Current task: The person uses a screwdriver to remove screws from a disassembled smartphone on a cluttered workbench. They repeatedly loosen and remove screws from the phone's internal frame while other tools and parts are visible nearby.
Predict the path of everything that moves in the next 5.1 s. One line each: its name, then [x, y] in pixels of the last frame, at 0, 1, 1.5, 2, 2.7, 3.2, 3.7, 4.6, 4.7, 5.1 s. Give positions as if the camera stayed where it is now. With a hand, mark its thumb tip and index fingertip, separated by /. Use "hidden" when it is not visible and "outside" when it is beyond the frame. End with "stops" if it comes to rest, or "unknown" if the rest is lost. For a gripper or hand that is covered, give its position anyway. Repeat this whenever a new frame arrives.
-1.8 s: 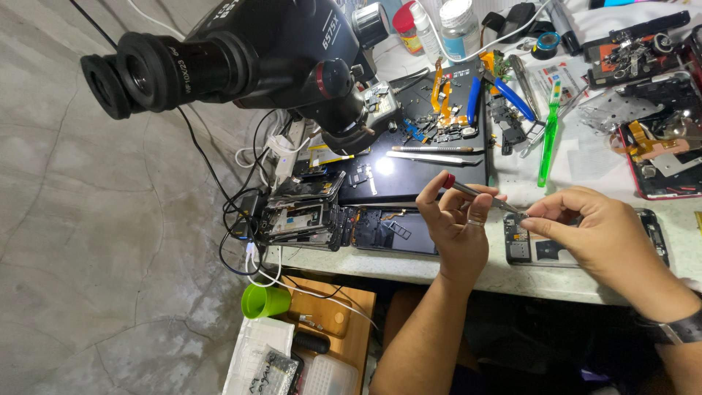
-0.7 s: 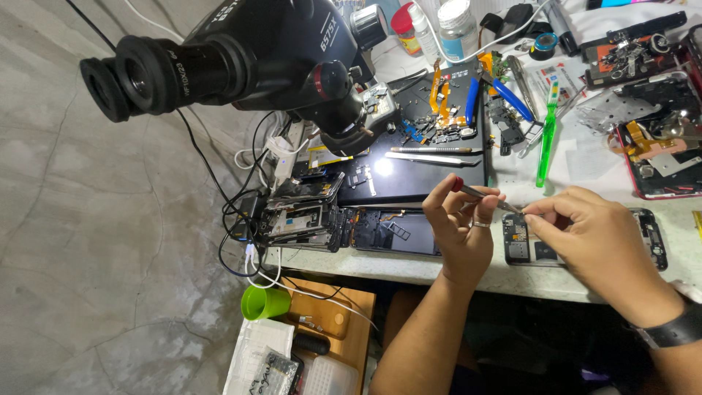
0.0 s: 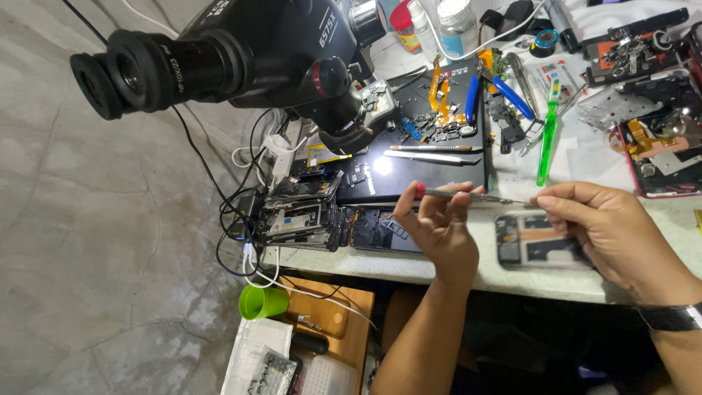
precision screwdriver with red cap: [469, 196] [487, 216] [488, 218] [498, 225] [499, 234] [500, 234] [491, 226] [508, 232] [502, 228] [491, 218]
left hand: [462, 197]/[422, 185] [490, 219]/[437, 211] [491, 223]/[436, 215] [506, 227]/[446, 222] [508, 236]/[454, 241] [511, 237]/[456, 242] [493, 233]/[434, 231] [525, 232]/[469, 240] [523, 227]/[461, 229] [508, 223]/[439, 215]
right hand: [548, 199]/[536, 202] [564, 206]/[547, 209] [563, 211]/[551, 213] [566, 218]/[559, 216] [565, 215]/[558, 212] stops

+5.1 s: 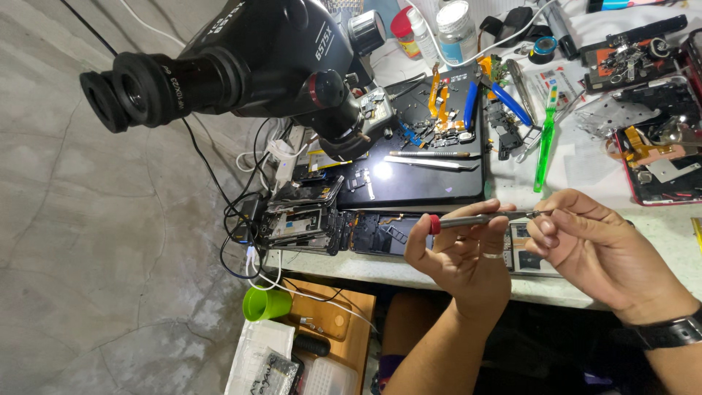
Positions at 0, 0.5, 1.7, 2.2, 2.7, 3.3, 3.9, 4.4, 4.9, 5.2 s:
precision screwdriver with red cap: [485, 218] [483, 221] [482, 221] [488, 217] [482, 210] [489, 222] [486, 221] [488, 230] stops
left hand: [502, 223]/[433, 215] [502, 226]/[432, 219] [505, 226]/[434, 221] [505, 220]/[437, 215] [504, 215]/[437, 197] [514, 226]/[440, 217] [508, 225]/[436, 217] [509, 231]/[440, 233] stops

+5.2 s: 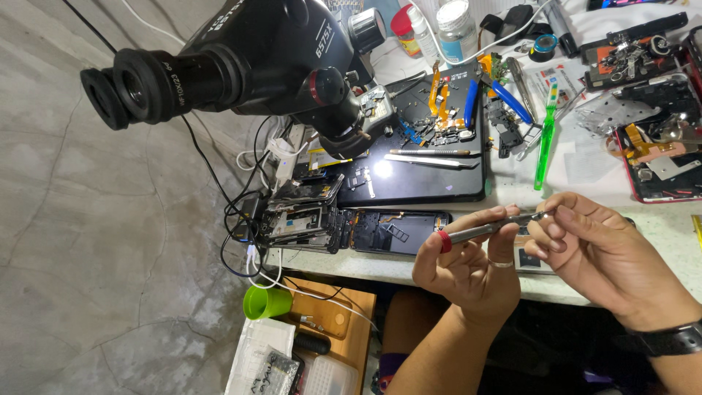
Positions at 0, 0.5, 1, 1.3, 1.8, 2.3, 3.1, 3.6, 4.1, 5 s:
precision screwdriver with red cap: [488, 229] [490, 222] [480, 220] [469, 233] [480, 221] [496, 217] [508, 219] [517, 216] [524, 215] [530, 215]
opened smartphone with exposed silver frame: [568, 247] [568, 247] [568, 247] [566, 244] [582, 241] [586, 243] [584, 244] [584, 244] [591, 246] [597, 247]
left hand: [512, 229]/[443, 235] [510, 223]/[445, 227] [494, 224]/[432, 220] [486, 239]/[445, 218] [500, 228]/[463, 204] [513, 224]/[482, 198] [521, 224]/[501, 201] [527, 220]/[513, 195] [531, 215]/[525, 196] [535, 214]/[534, 195]
right hand: [566, 209]/[546, 210] [563, 205]/[546, 208] [564, 198]/[548, 203] [517, 265]/[517, 242] [526, 263]/[538, 227] [528, 263]/[537, 226] [525, 268]/[530, 231] [523, 267]/[529, 232] [524, 262]/[533, 233] [526, 263]/[536, 231]

